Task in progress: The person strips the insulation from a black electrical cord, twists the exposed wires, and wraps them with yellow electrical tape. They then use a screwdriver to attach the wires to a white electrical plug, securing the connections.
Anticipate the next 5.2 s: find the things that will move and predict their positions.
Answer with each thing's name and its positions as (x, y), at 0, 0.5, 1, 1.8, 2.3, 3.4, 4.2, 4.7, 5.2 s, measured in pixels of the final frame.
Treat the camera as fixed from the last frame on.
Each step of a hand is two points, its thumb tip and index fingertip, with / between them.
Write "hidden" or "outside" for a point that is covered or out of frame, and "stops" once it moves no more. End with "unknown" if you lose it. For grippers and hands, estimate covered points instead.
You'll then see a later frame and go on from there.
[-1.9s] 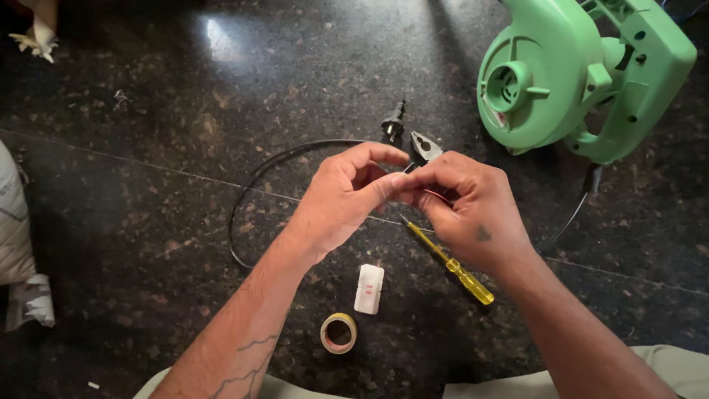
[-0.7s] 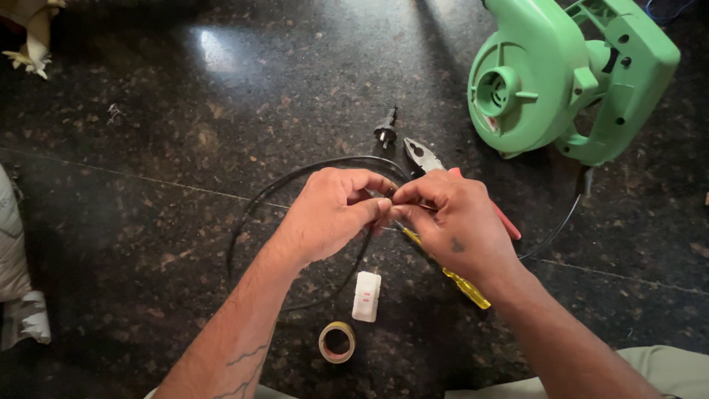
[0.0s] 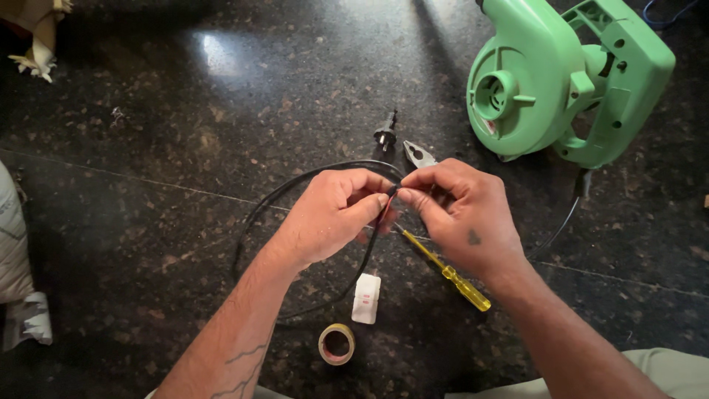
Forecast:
black electrical cord: (301, 177) (297, 181) (296, 181) (282, 192) (290, 186) (382, 259) (395, 284) (399, 288) (403, 286)
left hand: (383, 197)/(395, 202) (386, 203)/(389, 201) (383, 207)/(390, 212) (383, 194)/(389, 179) (386, 201)/(398, 192) (381, 197)/(391, 182) (358, 169)/(365, 152) (378, 177)/(382, 158) (383, 189)/(395, 163)
right hand: (405, 195)/(408, 188) (408, 195)/(405, 183) (407, 195)/(405, 180) (401, 204)/(397, 178) (404, 201)/(407, 194) (407, 192)/(406, 187) (394, 206)/(377, 216) (405, 200)/(401, 225) (412, 192)/(424, 218)

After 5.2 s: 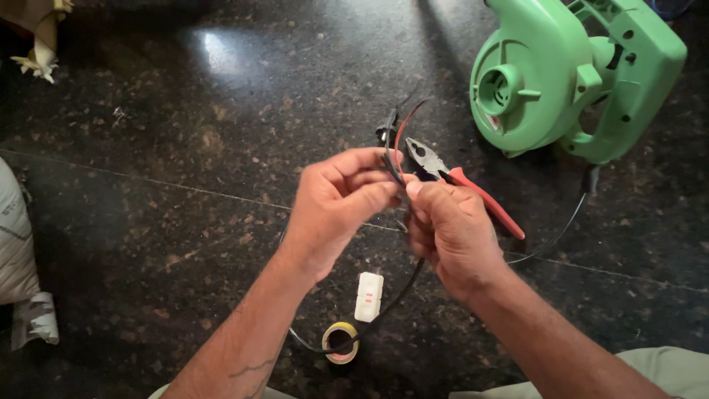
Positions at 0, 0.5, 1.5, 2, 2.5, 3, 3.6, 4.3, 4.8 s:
black electrical cord: (410, 283) (405, 280) (382, 264) (373, 269) (371, 260) (374, 267) (384, 261) (260, 216) (242, 189)
left hand: (389, 185)/(401, 159) (395, 181)/(409, 166) (366, 168)/(377, 131) (355, 195)/(367, 151) (348, 165)/(362, 157) (345, 175)/(359, 165) (339, 141)/(363, 152) (369, 162)/(372, 167) (326, 147)/(340, 119)
right hand: (419, 188)/(430, 214) (415, 189)/(404, 206) (381, 186)/(365, 192) (381, 208)/(369, 221) (369, 206)/(357, 213) (372, 212)/(357, 211) (388, 196)/(372, 199) (369, 209)/(356, 208) (354, 373)/(335, 351)

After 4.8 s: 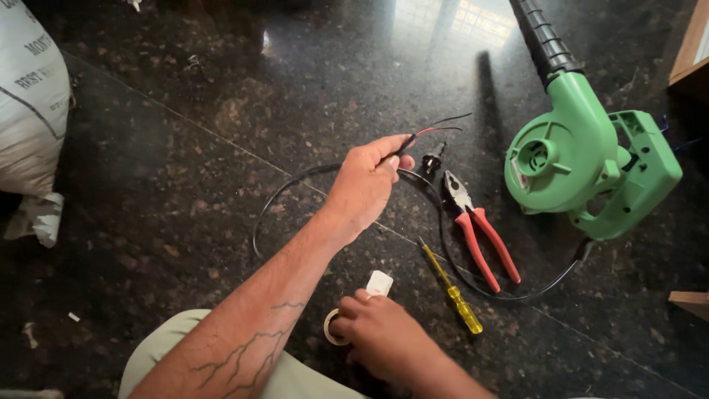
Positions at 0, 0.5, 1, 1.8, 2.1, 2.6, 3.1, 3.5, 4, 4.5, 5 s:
black electrical cord: (310, 172) (310, 169) (331, 156) (335, 154) (340, 153) (339, 157) (334, 153) (334, 152) (337, 150) stops
roll of yellow electrical tape: (336, 327) (432, 220) (471, 190) (475, 199) (486, 187) (477, 189) (452, 194) (441, 211) (442, 214) (452, 223) (456, 208)
left hand: (398, 161)/(414, 142) (400, 165)/(401, 160) (426, 183)/(440, 168) (440, 190)/(450, 184) (444, 191)/(451, 169) (443, 189)/(448, 179) (429, 192)/(439, 184) (409, 215)/(420, 207) (413, 214)/(421, 203) (417, 222)/(435, 210) (420, 203)/(429, 196)
right hand: (355, 362)/(344, 339) (429, 218)/(417, 238) (458, 218)/(441, 209) (472, 206)/(440, 215) (467, 212)/(443, 206) (450, 227)/(438, 205) (450, 224)/(448, 201) (437, 232)/(438, 216) (435, 238)/(436, 222) (439, 233)/(444, 224) (456, 207)/(440, 208)

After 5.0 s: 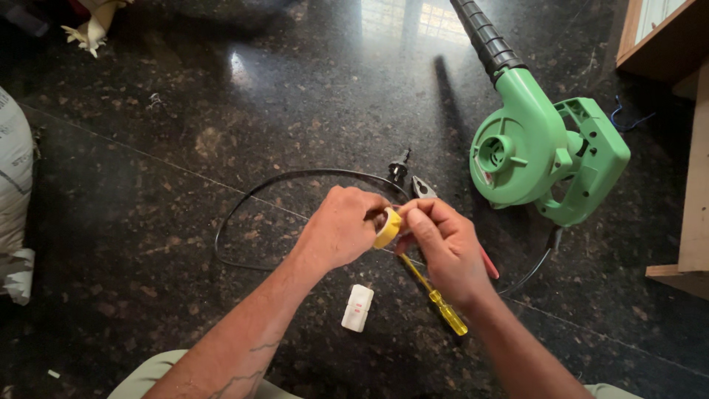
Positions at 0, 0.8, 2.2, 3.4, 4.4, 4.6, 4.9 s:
black electrical cord: (299, 173) (306, 173) (309, 177) (309, 168) (309, 169) (314, 171) (318, 178)
roll of yellow electrical tape: (387, 227) (406, 239) (434, 198) (404, 207) (398, 177) (395, 184) (404, 192)
left hand: (381, 216)/(389, 207) (398, 230)/(402, 226) (393, 216)/(403, 218) (394, 212)/(405, 188) (397, 196)/(388, 215) (389, 190)/(378, 212) (400, 195)/(388, 218)
right hand: (414, 216)/(400, 219) (434, 209)/(418, 216) (428, 205)/(425, 205) (407, 229)/(400, 219) (418, 221)/(422, 208) (399, 238)/(404, 220) (406, 231)/(412, 192)

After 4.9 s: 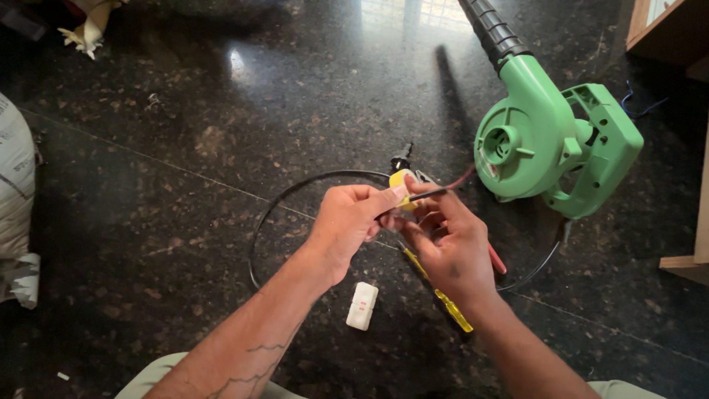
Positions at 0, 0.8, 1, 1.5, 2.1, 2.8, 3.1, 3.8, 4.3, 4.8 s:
black electrical cord: (316, 177) (307, 164) (302, 165) (315, 167) (305, 152) (312, 164) (314, 160) (318, 165) (314, 181) (316, 169)
roll of yellow electrical tape: (403, 188) (407, 188) (386, 171) (411, 200) (420, 194) (413, 190) (417, 203) (394, 189) (414, 222) (408, 192)
left hand: (398, 192)/(388, 215) (383, 200)/(388, 182) (383, 187)/(374, 194) (402, 207)/(399, 214) (399, 223)/(400, 207) (405, 208)/(401, 211) (392, 184)/(390, 170) (392, 198)/(392, 221) (393, 207)/(386, 210) (390, 217)/(386, 203)
right hand: (406, 228)/(411, 188) (429, 210)/(410, 186) (435, 207)/(426, 176) (405, 224)/(409, 202) (441, 194)/(412, 186) (421, 220)/(416, 200) (425, 213)/(412, 208) (411, 225)/(417, 186) (406, 231)/(422, 219) (442, 210)/(413, 194)

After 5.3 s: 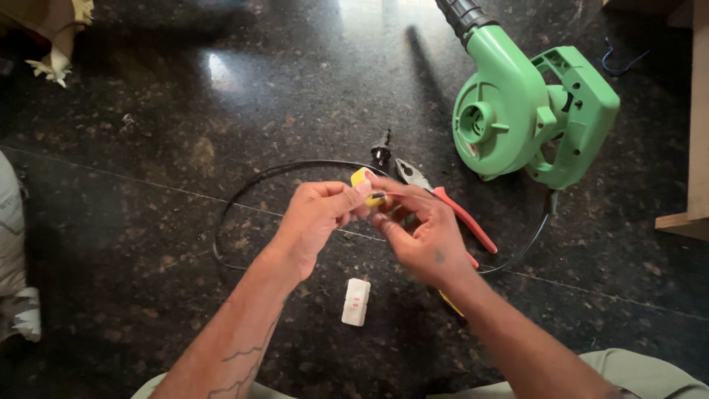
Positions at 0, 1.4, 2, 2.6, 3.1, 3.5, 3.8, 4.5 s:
black electrical cord: (290, 165) (284, 160) (278, 169) (282, 169) (279, 174) (276, 175) (288, 173) (285, 173)
roll of yellow electrical tape: (363, 184) (375, 176) (386, 197) (394, 171) (395, 189) (377, 178) (394, 173) (394, 208)
left hand: (364, 188)/(365, 210) (371, 191)/(367, 207) (364, 178)/(364, 174) (378, 204)/(379, 197) (368, 175)/(364, 178) (363, 178)/(366, 172) (391, 198)/(387, 208) (379, 194)/(388, 184)
right hand: (377, 222)/(371, 184) (392, 241)/(384, 180) (396, 205)/(381, 193) (414, 237)/(398, 162) (395, 213)/(395, 179) (389, 235)/(375, 175) (418, 225)/(394, 165) (375, 234)/(402, 172)

